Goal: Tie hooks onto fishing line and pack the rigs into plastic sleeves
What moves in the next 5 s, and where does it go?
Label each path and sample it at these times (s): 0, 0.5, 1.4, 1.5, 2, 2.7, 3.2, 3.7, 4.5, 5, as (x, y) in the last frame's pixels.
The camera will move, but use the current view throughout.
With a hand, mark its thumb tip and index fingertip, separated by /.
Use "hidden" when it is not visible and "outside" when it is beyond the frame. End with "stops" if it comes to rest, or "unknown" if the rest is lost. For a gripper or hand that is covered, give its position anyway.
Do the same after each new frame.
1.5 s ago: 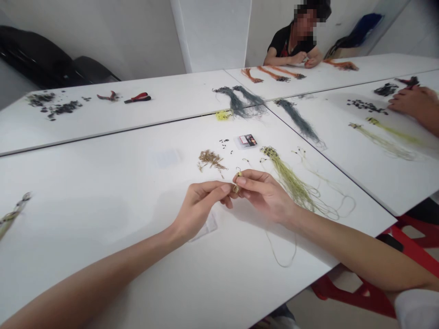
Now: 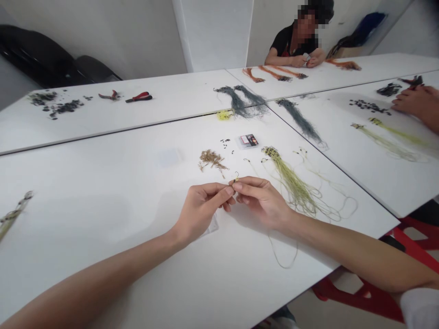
hook rig with yellow-green line: (233, 184) (233, 186) (202, 228) (200, 230) (200, 231) (193, 224) (194, 222) (195, 223) (198, 222) (202, 217)
left hand: (234, 190)/(238, 200) (230, 191)/(238, 192) (191, 234)/(202, 220) (194, 236)/(206, 227) (197, 233)/(209, 235) (189, 224)/(200, 228) (190, 223)/(200, 226) (190, 223)/(200, 228) (192, 223)/(201, 228) (198, 218)/(202, 226)
right hand: (236, 187)/(234, 187) (238, 185)/(237, 190) (205, 232)/(213, 216) (201, 234)/(215, 216) (200, 238)/(212, 215) (201, 226)/(185, 218) (201, 222)/(192, 224) (201, 222)/(201, 228) (203, 222)/(204, 226) (216, 216)/(208, 222)

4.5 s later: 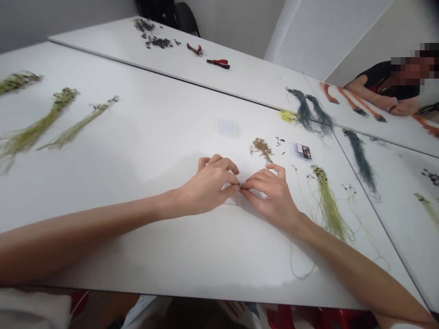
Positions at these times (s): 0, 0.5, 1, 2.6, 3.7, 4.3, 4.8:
left hand: (236, 184)/(238, 193) (242, 183)/(237, 192) (243, 185)/(239, 194) (244, 184)/(235, 188) (234, 183)/(227, 190) (242, 183)/(239, 188) (241, 187)/(236, 186)
right hand: (244, 189)/(243, 193) (255, 191)/(246, 192) (262, 192)/(250, 195) (250, 186)/(245, 192) stops

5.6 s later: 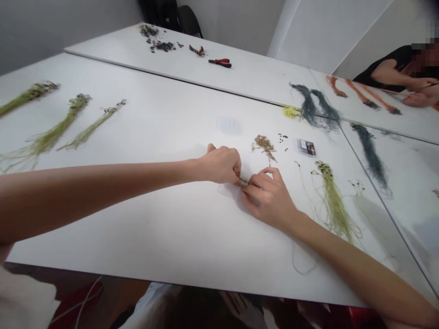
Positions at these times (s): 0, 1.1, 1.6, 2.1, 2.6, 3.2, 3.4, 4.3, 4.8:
hook rig with yellow-green line: hidden hidden hidden hidden hidden (331, 170) (331, 168) (387, 156) (326, 172)
left hand: (238, 183)/(233, 183) (232, 192)/(235, 191) (234, 194)/(241, 187) (270, 244)/(283, 240) (289, 261)/(295, 261) (286, 254)/(290, 261) (286, 253)/(288, 261) (285, 254)/(287, 261) (295, 199)/(298, 205)
right hand: (247, 191)/(245, 194) (248, 190)/(244, 193) (253, 181)/(250, 184) (347, 158)/(345, 157) (330, 167)/(329, 169) (332, 171)/(331, 172) (334, 170)/(331, 171) (418, 147)/(410, 148) (340, 176)/(338, 176)

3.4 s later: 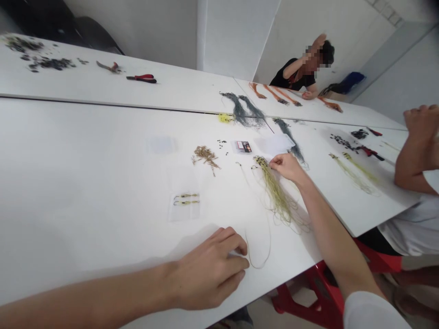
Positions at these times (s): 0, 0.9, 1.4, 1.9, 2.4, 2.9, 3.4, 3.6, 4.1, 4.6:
hook rig with yellow-green line: (269, 164) (294, 147) (247, 180) (229, 194) (235, 201) (247, 178) (231, 197) (228, 201) stops
left hand: (242, 270)/(246, 276) (242, 271)/(246, 277) (229, 215)/(236, 218) (222, 192)/(224, 199) (235, 217)/(237, 193) (237, 225)/(235, 246) (229, 210)/(231, 202) (229, 209)/(231, 210) (228, 210)/(229, 218) (229, 212)/(231, 214)
right hand: (271, 165)/(270, 166) (306, 138)/(303, 139) (257, 181)/(256, 181) (235, 202)/(234, 196) (240, 203)/(238, 204) (253, 166)/(250, 171) (237, 186)/(236, 191) (231, 196)/(229, 199) (227, 201)/(227, 203) (228, 198)/(229, 199)

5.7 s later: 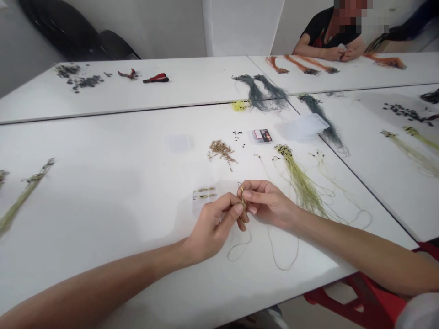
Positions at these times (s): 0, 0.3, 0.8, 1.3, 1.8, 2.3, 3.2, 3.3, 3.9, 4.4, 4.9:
hook rig with yellow-green line: (243, 200) (244, 200) (243, 200) (242, 199) (243, 199) (242, 201) (243, 200) (243, 200) (289, 153) (273, 166) (261, 173)
left hand: (242, 208)/(245, 217) (242, 210)/(245, 218) (242, 212)/(245, 221) (242, 206)/(246, 215) (247, 210)/(246, 213) (248, 216)/(242, 222) (249, 213)/(245, 218) (249, 214)/(245, 218) (249, 211)/(253, 209) (224, 167)/(224, 172) (231, 172)/(230, 179)
right hand: (244, 194)/(242, 198) (244, 194)/(243, 199) (244, 196)/(242, 200) (245, 191)/(244, 195) (244, 192)/(244, 195) (242, 198)/(244, 203) (243, 194)/(241, 197) (244, 195)/(242, 198) (302, 145)/(299, 148) (282, 168)/(278, 166) (265, 176)/(261, 173)

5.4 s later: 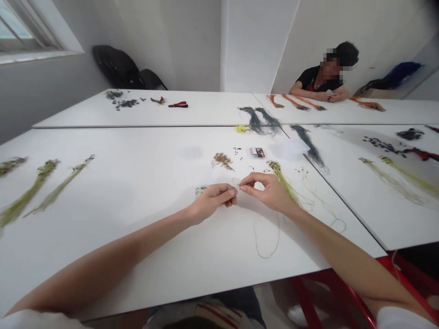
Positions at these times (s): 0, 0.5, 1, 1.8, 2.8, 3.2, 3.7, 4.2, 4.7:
left hand: (237, 192)/(236, 203) (237, 192)/(237, 202) (236, 195)/(237, 202) (232, 192)/(234, 197) (225, 188)/(226, 194) (225, 186)/(225, 193) (224, 187)/(228, 186) (232, 193)/(235, 197) (228, 186)/(229, 192)
right hand: (243, 189)/(241, 189) (244, 188)/(240, 190) (239, 193)/(239, 193) (237, 193)/(237, 196) (236, 197)/(236, 198) (237, 195)/(236, 197) (238, 194)/(237, 197) (237, 197)/(237, 199) (239, 192)/(240, 193)

